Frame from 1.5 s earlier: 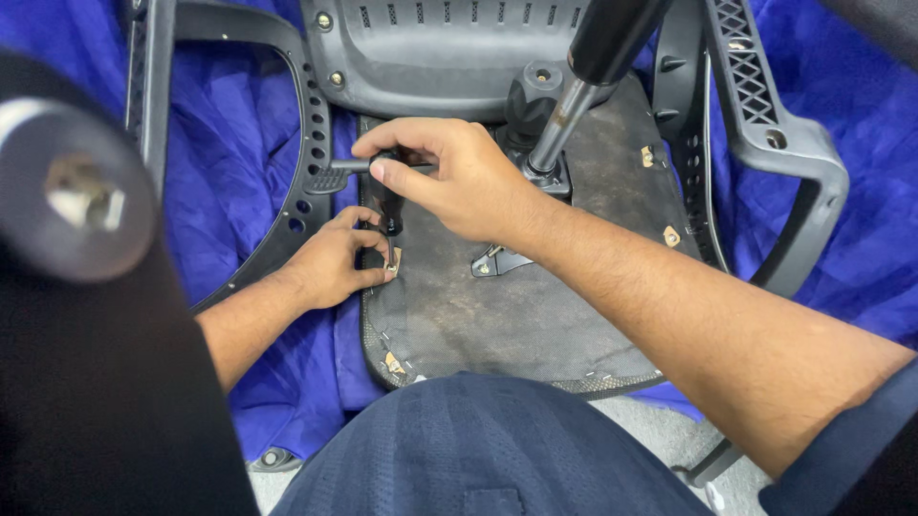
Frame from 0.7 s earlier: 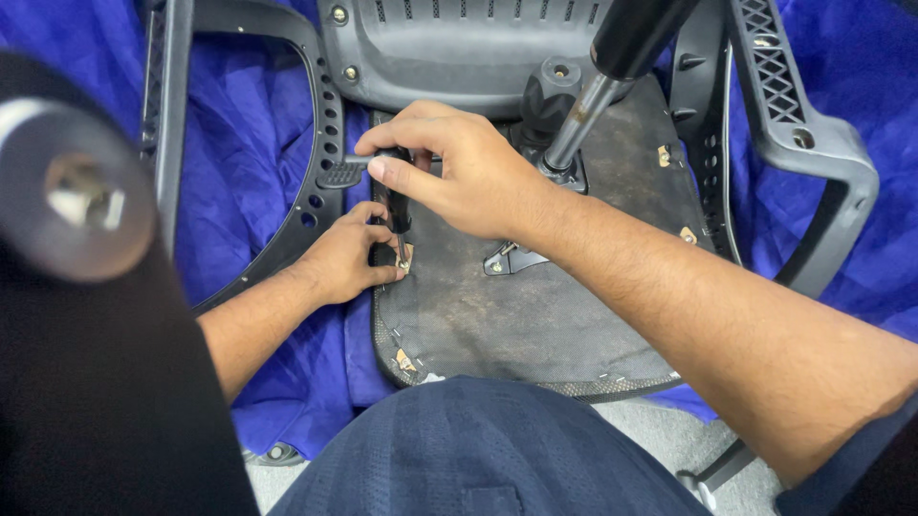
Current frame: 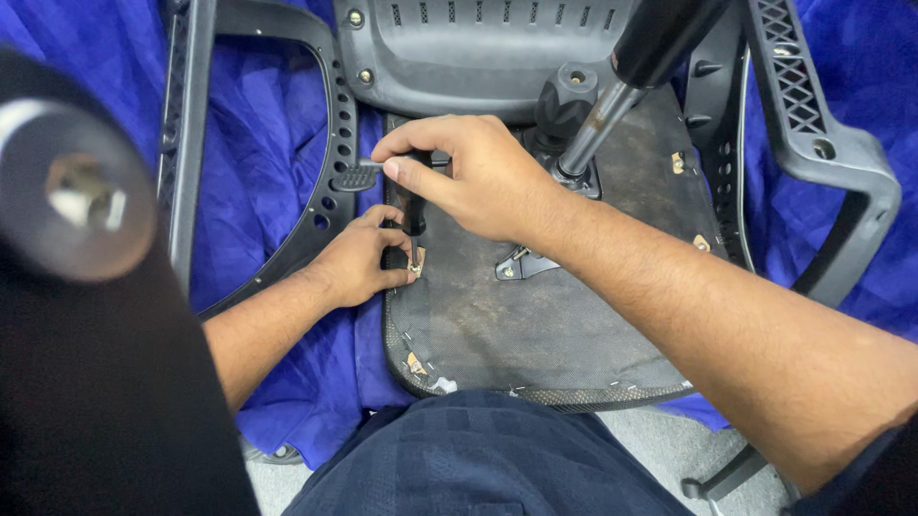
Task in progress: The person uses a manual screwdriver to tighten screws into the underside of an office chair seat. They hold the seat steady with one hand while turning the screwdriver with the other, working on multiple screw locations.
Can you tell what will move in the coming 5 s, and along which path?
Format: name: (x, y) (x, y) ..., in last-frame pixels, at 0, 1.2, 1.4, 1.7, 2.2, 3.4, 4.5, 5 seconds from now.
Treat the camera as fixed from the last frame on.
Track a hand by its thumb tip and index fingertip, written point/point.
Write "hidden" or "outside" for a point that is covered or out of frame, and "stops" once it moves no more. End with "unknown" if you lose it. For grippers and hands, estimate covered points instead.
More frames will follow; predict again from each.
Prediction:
right hand: (397, 169)/(380, 155) (386, 188)/(365, 164) (391, 188)/(359, 155) (405, 183)/(381, 155) (389, 181)/(373, 155) (396, 177)/(369, 147) (396, 172)/(374, 143) (395, 177)/(379, 145)

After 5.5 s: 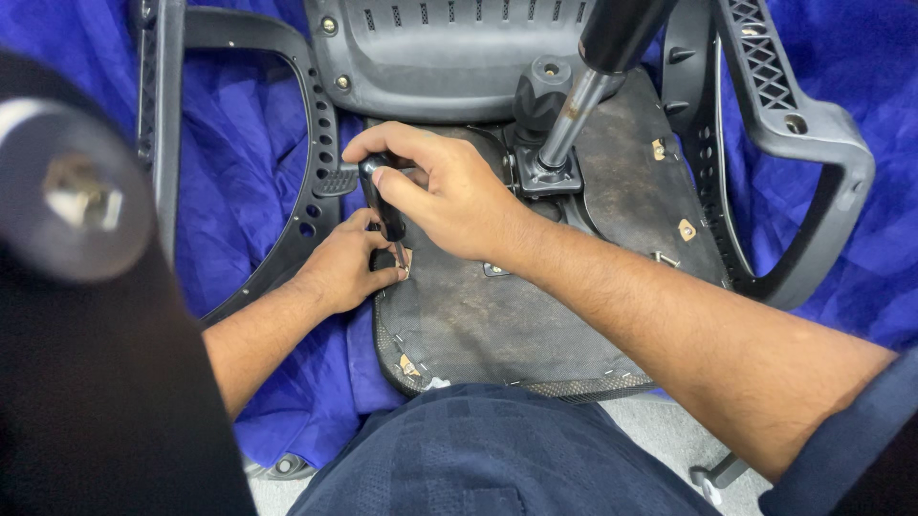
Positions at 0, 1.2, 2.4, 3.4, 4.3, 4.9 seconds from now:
right hand: (383, 178)/(352, 155) (371, 190)/(348, 153) (370, 188)/(350, 154) (385, 176)/(353, 130) (378, 185)/(369, 143) (386, 171)/(369, 136)

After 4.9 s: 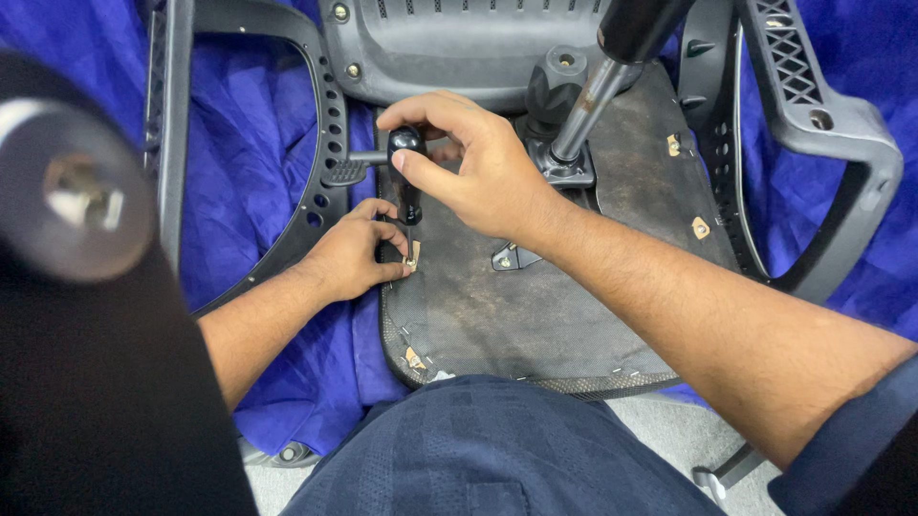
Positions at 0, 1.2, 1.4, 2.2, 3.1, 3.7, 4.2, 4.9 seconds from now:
right hand: (399, 159)/(383, 122) (401, 161)/(382, 119) (412, 164)/(383, 132) (391, 176)/(382, 140) (406, 159)/(389, 123) (410, 157)/(388, 128) (394, 164)/(384, 133) (408, 172)/(385, 144)

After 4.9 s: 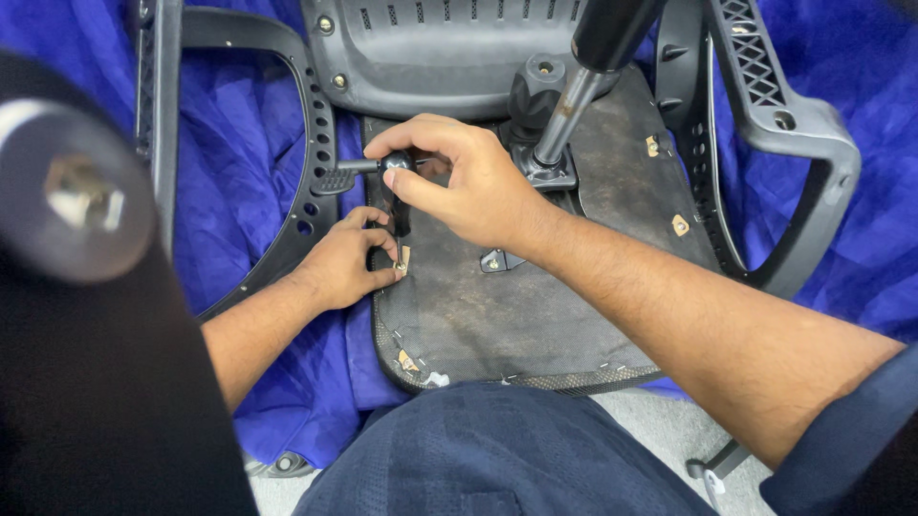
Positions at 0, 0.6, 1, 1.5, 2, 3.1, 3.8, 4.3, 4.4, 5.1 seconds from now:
black plastic armrest: (317, 143) (317, 142) (318, 143) (322, 144) (326, 140) (326, 142) (337, 143) (327, 143) (324, 139) (318, 142)
left hand: (399, 278)/(390, 260) (401, 276)/(392, 259) (403, 275)/(395, 256) (402, 274)/(402, 255) (405, 254)/(399, 241) (403, 233)/(383, 222) (402, 229)/(379, 217) (409, 234)/(384, 218) (409, 232)/(388, 218) (406, 232)/(377, 223)
right hand: (396, 178)/(372, 152) (366, 165)/(361, 140) (372, 178)/(363, 151) (363, 182)/(351, 155) (367, 181)/(351, 145) (371, 181)/(356, 148) (376, 177)/(357, 159) (378, 179)/(359, 158) (376, 181)/(360, 157) (373, 173)/(370, 141)

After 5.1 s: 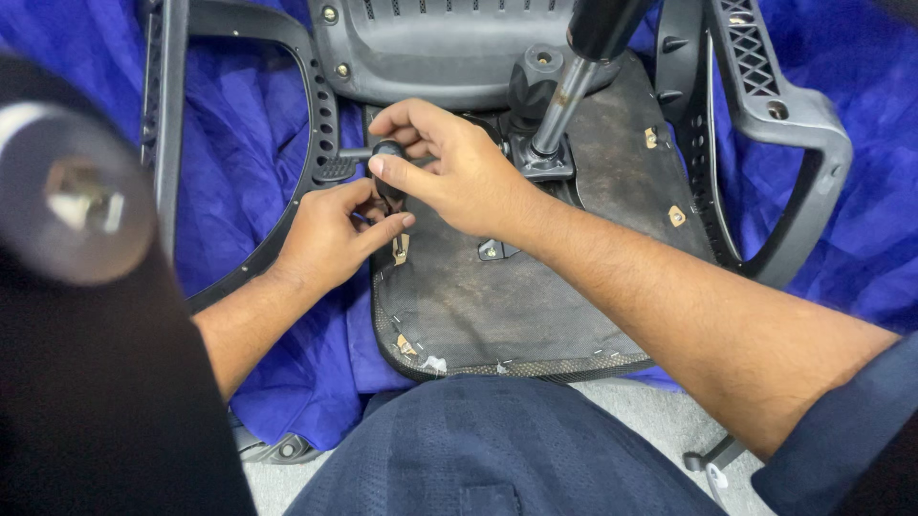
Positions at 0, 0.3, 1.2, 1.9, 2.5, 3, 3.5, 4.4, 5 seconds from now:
black-handled screwdriver: (392, 193) (393, 195) (395, 194) (409, 192) stops
left hand: (410, 224)/(380, 215) (406, 222)/(383, 214) (397, 224)/(387, 213) (413, 230)/(390, 210) (414, 233)/(400, 209) (406, 260)/(409, 250) stops
right hand: (377, 164)/(373, 131) (384, 162)/(376, 143) (389, 167)/(375, 136) (390, 215)/(393, 150) (395, 220)/(399, 160) (408, 210)/(405, 163) (398, 195)/(409, 160) (403, 173)/(404, 149) (399, 180)/(398, 145)

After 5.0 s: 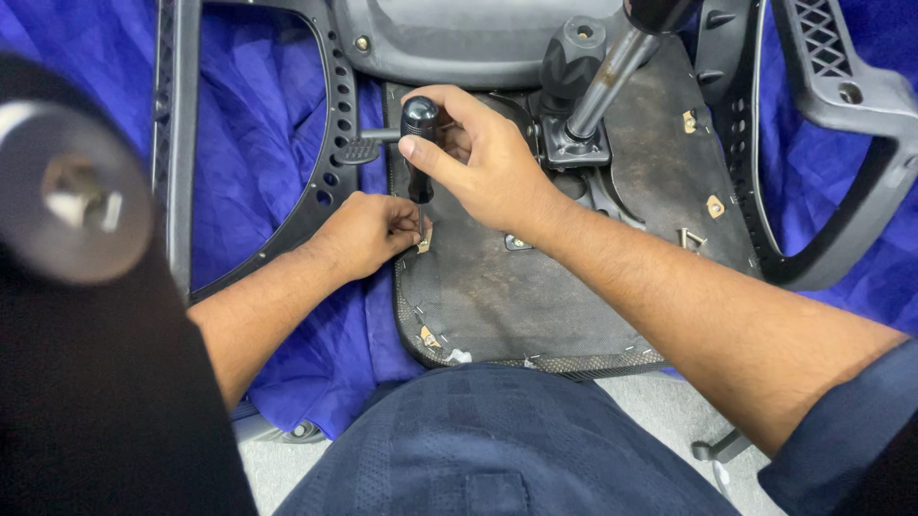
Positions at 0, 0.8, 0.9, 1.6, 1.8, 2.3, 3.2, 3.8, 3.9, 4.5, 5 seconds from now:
left hand: (414, 237)/(418, 232) (410, 244)/(415, 235) (409, 246)/(416, 235) (420, 253)/(416, 238) (419, 254)/(421, 234) (417, 265)/(416, 234) (417, 271)/(412, 238) (417, 270)/(407, 240) stops
right hand: (409, 150)/(408, 113) (407, 149)/(405, 102) (407, 148)/(401, 98) (409, 148)/(395, 86) (403, 149)/(396, 96) (415, 138)/(401, 89) (418, 143)/(395, 94) (429, 149)/(396, 117) (430, 151)/(395, 114) (402, 151)/(395, 96) (410, 144)/(411, 107)

